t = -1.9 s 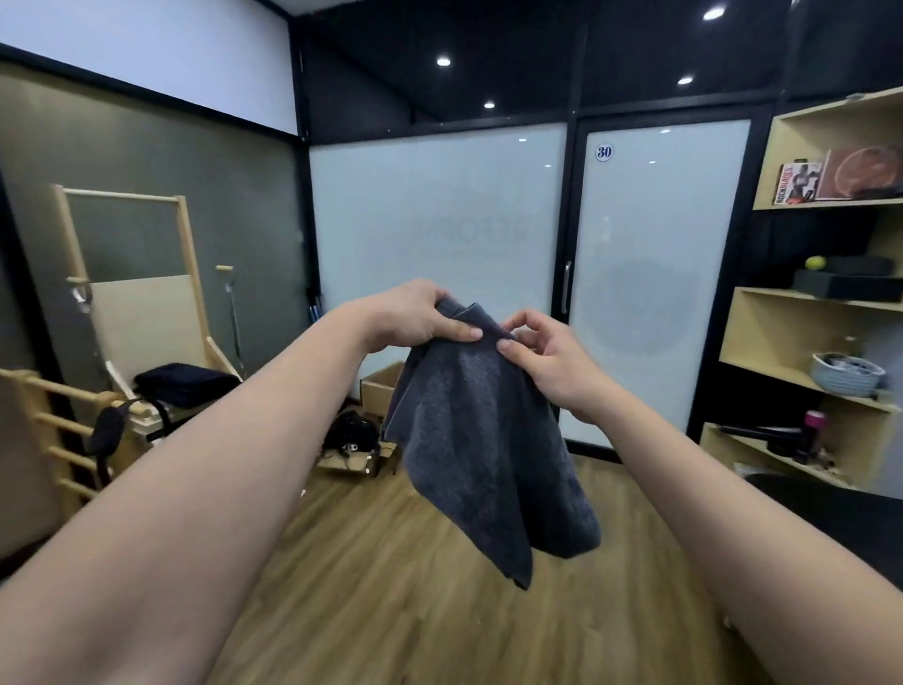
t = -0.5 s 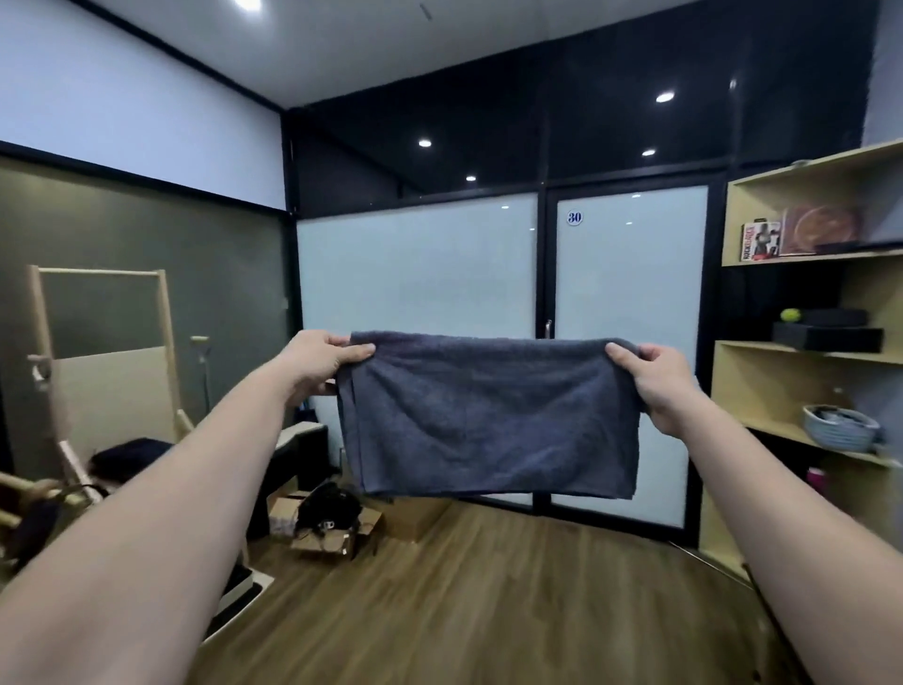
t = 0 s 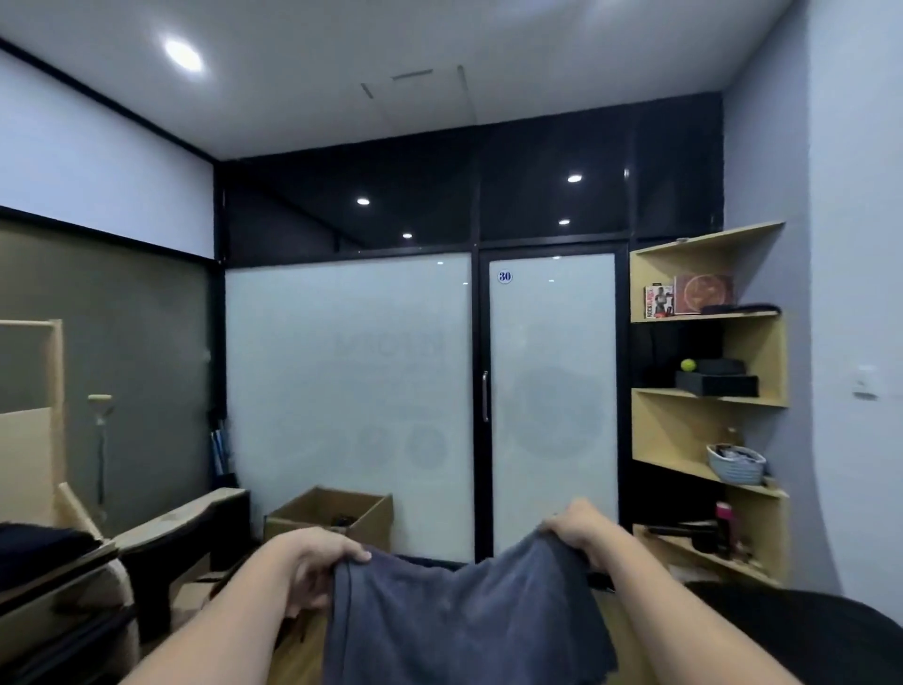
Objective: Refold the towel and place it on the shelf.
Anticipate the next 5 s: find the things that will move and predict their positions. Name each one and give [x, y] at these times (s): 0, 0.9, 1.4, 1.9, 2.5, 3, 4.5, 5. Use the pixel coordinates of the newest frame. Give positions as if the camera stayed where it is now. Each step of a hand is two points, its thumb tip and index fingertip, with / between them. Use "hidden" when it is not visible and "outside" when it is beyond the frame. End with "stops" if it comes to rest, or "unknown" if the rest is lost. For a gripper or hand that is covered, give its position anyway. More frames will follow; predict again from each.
dark gray towel: [466, 624] [465, 460] [467, 467] [493, 389] [480, 392] [463, 468] [419, 447] [413, 427]
left hand: [374, 573]/[359, 575] [446, 369]/[443, 374] [419, 349]/[431, 381] [438, 353]/[434, 360] [424, 333]/[411, 337] [440, 388]/[444, 397] [382, 412]/[392, 415] [378, 407]/[392, 412]
right hand: [536, 534]/[551, 537] [450, 361]/[460, 376] [468, 392]/[470, 390] [495, 302]/[480, 309] [535, 315]/[528, 320] [494, 429]/[497, 422] [446, 412]/[449, 418] [439, 405]/[444, 412]

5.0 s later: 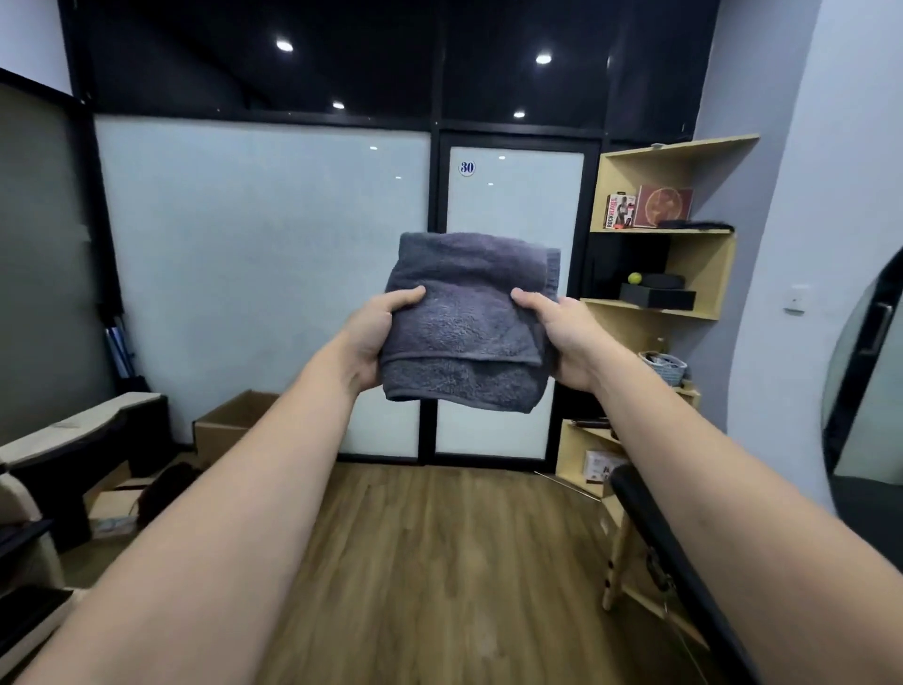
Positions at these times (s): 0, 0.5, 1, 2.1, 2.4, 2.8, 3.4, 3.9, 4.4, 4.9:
dark gray towel: [470, 322] [517, 381] [549, 343] [559, 329] [575, 333] [583, 338] [594, 338] [605, 348] [616, 355] [616, 360]
left hand: [428, 294]/[442, 302] [486, 340]/[490, 350] [519, 316]/[522, 320] [549, 321]/[547, 314] [563, 328]/[563, 320] [570, 331]/[572, 327] [584, 332]/[588, 331] [596, 342]/[598, 343] [605, 350]/[606, 351] [610, 363]/[608, 359]
right hand: [507, 295]/[504, 306] [551, 334]/[552, 348] [572, 316]/[570, 324] [574, 320]/[571, 317] [588, 322]/[585, 321] [592, 330]/[591, 329] [604, 334]/[605, 331] [615, 345]/[614, 343] [625, 352]/[626, 352] [611, 363]/[619, 363]

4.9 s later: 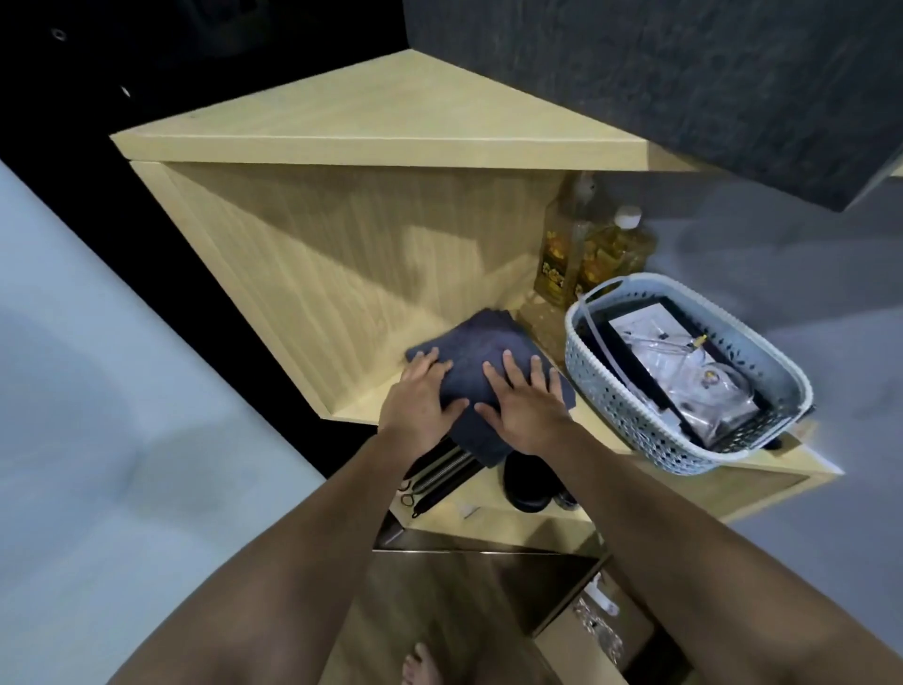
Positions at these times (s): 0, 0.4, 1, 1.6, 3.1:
left hand: [465, 398]/[445, 360] [484, 400]/[453, 346] [488, 398]/[453, 351] [488, 401]/[435, 354] [474, 455]/[476, 415]
right hand: [473, 400]/[490, 361] [496, 398]/[508, 361] [495, 388]/[503, 350] [477, 367]/[494, 327] [514, 445]/[539, 401]

